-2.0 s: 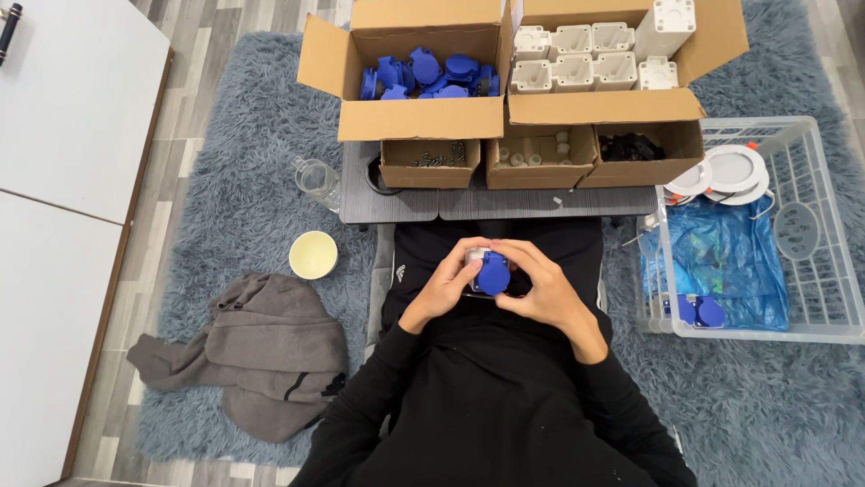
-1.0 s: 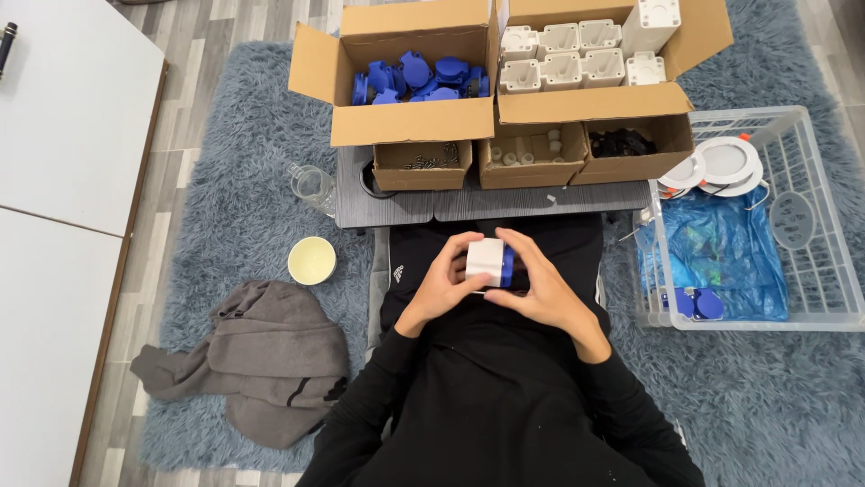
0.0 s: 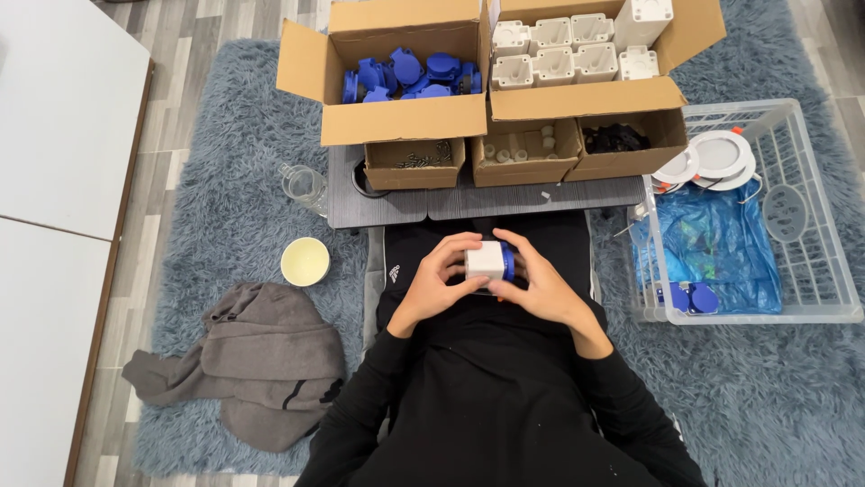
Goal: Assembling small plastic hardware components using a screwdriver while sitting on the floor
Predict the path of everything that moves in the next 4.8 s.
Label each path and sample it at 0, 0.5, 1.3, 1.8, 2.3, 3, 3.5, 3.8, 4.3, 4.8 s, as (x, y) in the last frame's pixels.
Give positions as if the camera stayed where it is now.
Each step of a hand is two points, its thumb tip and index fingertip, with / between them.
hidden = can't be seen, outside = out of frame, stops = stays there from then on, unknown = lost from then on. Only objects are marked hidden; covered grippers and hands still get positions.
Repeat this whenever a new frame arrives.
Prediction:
assembled white socket with blue lid: (489, 261) (489, 258) (489, 263) (485, 265) (490, 265) (505, 280) (496, 274) (491, 275) (554, 262) (744, 260)
left hand: (486, 281)/(481, 245) (485, 285)/(475, 232) (492, 296)/(487, 248) (485, 283)/(483, 246) (490, 290)/(481, 250) (503, 310)/(500, 255) (493, 292)/(489, 248) (493, 296)/(488, 254) (496, 296)/(497, 260) (490, 297)/(494, 277)
right hand: (491, 287)/(495, 233) (490, 278)/(496, 234) (501, 267)/(499, 242) (492, 290)/(489, 250) (494, 271)/(489, 240) (505, 299)/(505, 257) (498, 300)/(501, 250) (494, 309)/(495, 249) (546, 280)/(555, 240) (732, 268)/(749, 242)

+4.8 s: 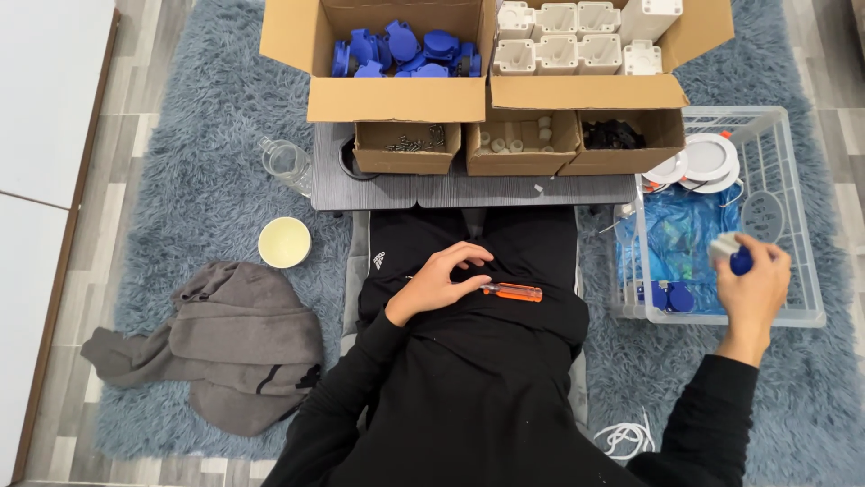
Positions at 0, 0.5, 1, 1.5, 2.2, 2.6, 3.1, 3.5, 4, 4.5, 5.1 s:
assembled white socket with blue lid: (731, 254) (703, 286) hidden hidden hidden hidden hidden hidden (701, 292) stops
blue flip-lid socket insert: hidden hidden hidden hidden (434, 44) (431, 102) (447, 196) (448, 196) (461, 191) (471, 186) (471, 186)
black rubber gasket: hidden hidden hidden hidden hidden hidden hidden hidden (610, 130) (512, 172) (481, 212)
left hand: (484, 281)/(489, 261) (487, 292)/(491, 274) (484, 288)/(490, 268) (444, 74)/(424, 48) (435, 54)/(428, 28) (441, 128)/(420, 96) (469, 210)/(446, 184) (472, 211)/(450, 185) (464, 211)/(461, 189) (479, 217)/(474, 188) (465, 214)/(469, 213)
right hand: (718, 261)/(738, 237) (689, 289)/(701, 276) (685, 284)/(694, 283) (690, 278)/(697, 274) (645, 146)/(644, 135) (602, 120)/(611, 115) (609, 145)/(616, 122) (623, 134)/(612, 125) (617, 132)/(618, 121) (527, 185)/(529, 162) (493, 222)/(490, 198)

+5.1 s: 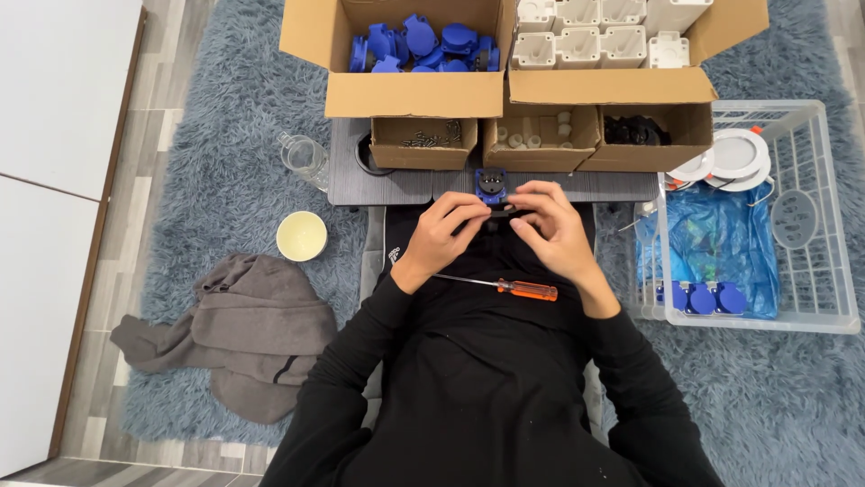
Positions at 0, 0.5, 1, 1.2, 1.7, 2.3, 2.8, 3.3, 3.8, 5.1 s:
blue flip-lid socket insert: (491, 187) (491, 187) (491, 187) (491, 187) (493, 187) (495, 193) (492, 187) (494, 189) (500, 211) (498, 247)
black rubber gasket: (500, 210) (495, 214) (492, 185) (493, 182) (493, 185) (494, 191) (491, 188) (491, 191) (498, 211) (497, 247)
left hand: (484, 212)/(488, 211) (482, 219)/(486, 218) (478, 193)/(482, 193) (480, 187)/(484, 188) (481, 189)/(485, 191) (483, 199)/(481, 200) (497, 213)/(476, 180) (497, 215)/(475, 179) (500, 236)/(482, 202) (499, 264)/(495, 227)
right hand: (512, 220)/(510, 195) (508, 220)/(508, 213) (505, 193)/(503, 191) (507, 186)/(504, 184) (507, 188)/(505, 187) (507, 198)/(504, 196) (506, 197)/(502, 195) (506, 200)/(501, 198) (521, 202)/(516, 191) (513, 238)/(514, 232)

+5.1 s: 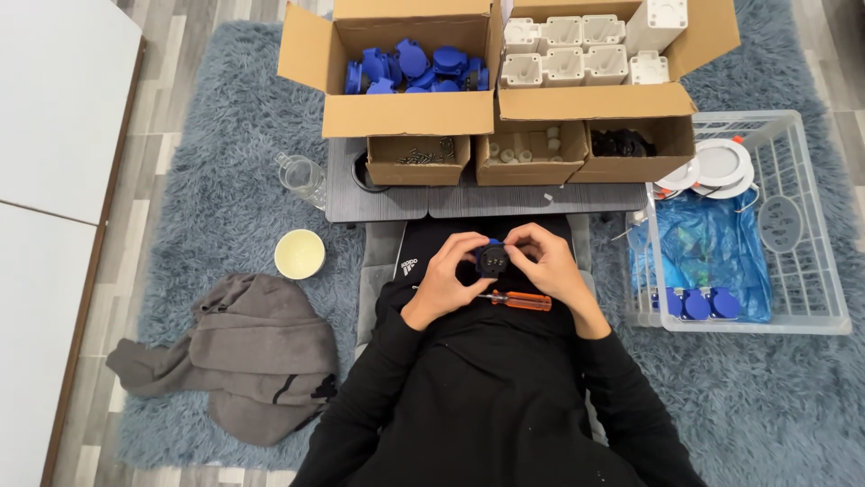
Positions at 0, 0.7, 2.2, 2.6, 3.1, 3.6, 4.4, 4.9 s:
blue flip-lid socket insert: (492, 258) (493, 262) (475, 247) (459, 235) (475, 241) (474, 250) (469, 255) (462, 252)
black rubber gasket: (492, 260) (493, 261) (473, 247) (459, 235) hidden hidden hidden hidden
white plastic socket housing: (658, 24) (658, 24) (668, 16) (530, 230) (506, 239) (501, 248) (473, 246) (468, 248)
left hand: (494, 275)/(489, 240) (482, 257)/(486, 245) (481, 277)/(470, 229) (469, 258)/(453, 214) (492, 264)/(470, 219) (483, 264)/(473, 227) (481, 263)/(469, 233) (473, 251)/(466, 231)
right hand: (507, 251)/(507, 244) (506, 254)/(505, 248) (655, 18)/outside (519, 252)/(541, 205) (496, 257)/(500, 227) (490, 267)/(496, 234) (502, 173)/(503, 155) (486, 149)/(505, 147)

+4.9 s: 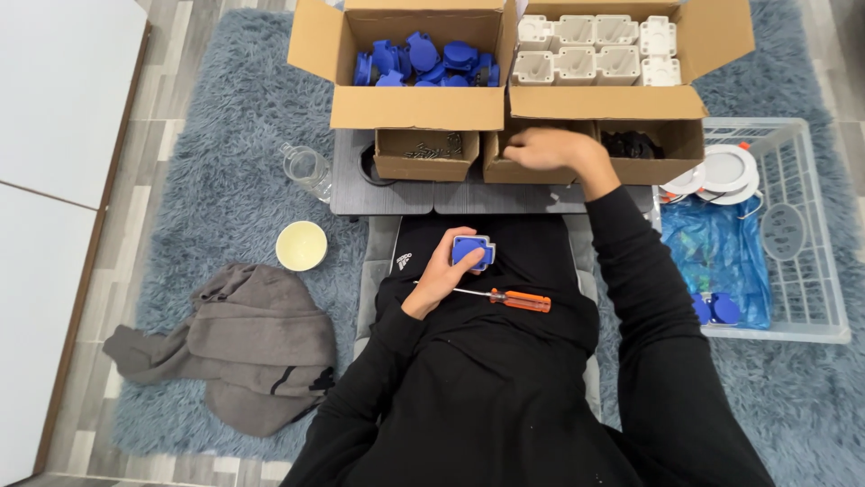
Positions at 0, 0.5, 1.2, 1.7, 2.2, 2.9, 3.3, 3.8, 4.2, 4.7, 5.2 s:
blue flip-lid socket insert: (470, 252) (470, 253) (455, 245) (460, 247) (481, 262) (492, 280) (496, 292) (522, 343) (543, 347) (492, 280) (501, 276)
white plastic socket housing: (477, 248) (480, 249) (475, 248) (477, 246) (484, 244) (493, 256) (499, 270) (525, 316) (545, 318) (493, 255) (500, 253)
small translucent plastic plug: hidden (520, 140) (492, 247) (489, 246) (504, 254) hidden hidden hidden hidden hidden hidden
left hand: (482, 251)/(474, 231) (483, 251)/(476, 232) (462, 237)/(468, 226) (469, 241)/(467, 225) (498, 269)/(484, 235) (512, 293)/(490, 243) (516, 309)/(500, 255) (536, 355)/(533, 304) (558, 353)/(557, 301) (513, 289)/(493, 244) (520, 285)/(503, 239)
right hand: (500, 149)/(517, 148) (521, 151)/(519, 136) (492, 256)/(490, 239) (495, 254)/(493, 243) (502, 268)/(508, 257) (511, 265)/(515, 256) (528, 257)/(515, 255) (572, 235)/(535, 293) (613, 229)/(568, 277) (516, 266)/(515, 252) (525, 245)/(513, 251)

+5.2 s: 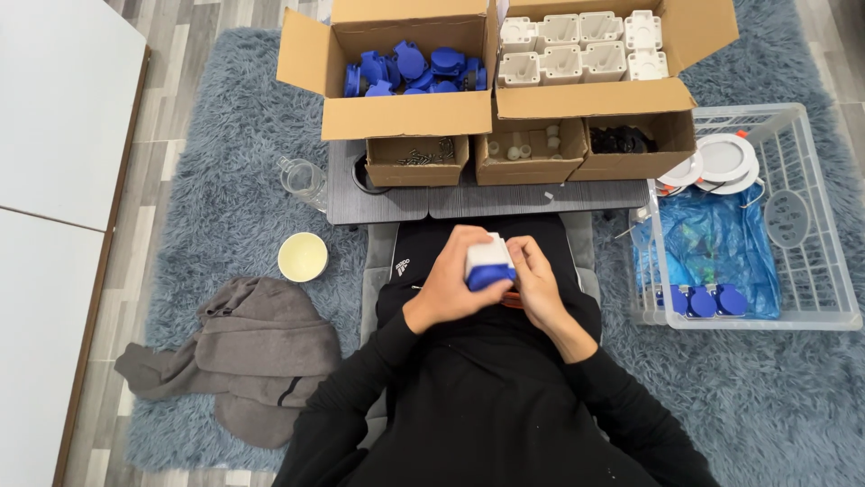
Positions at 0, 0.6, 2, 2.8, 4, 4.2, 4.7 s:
blue flip-lid socket insert: (491, 276) (466, 198) (472, 192) stops
white plastic socket housing: (488, 253) (458, 213) (470, 212) stops
orange-handled screwdriver: (508, 299) (499, 297) (479, 149) (519, 128) (524, 130) (527, 131) (533, 139)
small metal screw: hidden hidden hidden (414, 142) (420, 147) (421, 151) (437, 170)
left hand: (510, 284)/(490, 239) (478, 224)/(457, 192) (453, 201)/(429, 178) (425, 146)/(421, 132) (428, 150)/(427, 142) (429, 153)/(429, 145) (439, 171)/(437, 163)
right hand: (515, 244)/(503, 251) (511, 315)/(498, 295) (482, 151)/(494, 133) (564, 118)/(577, 102) (578, 118)/(589, 103) (578, 120)/(589, 103) (551, 142)/(582, 94)

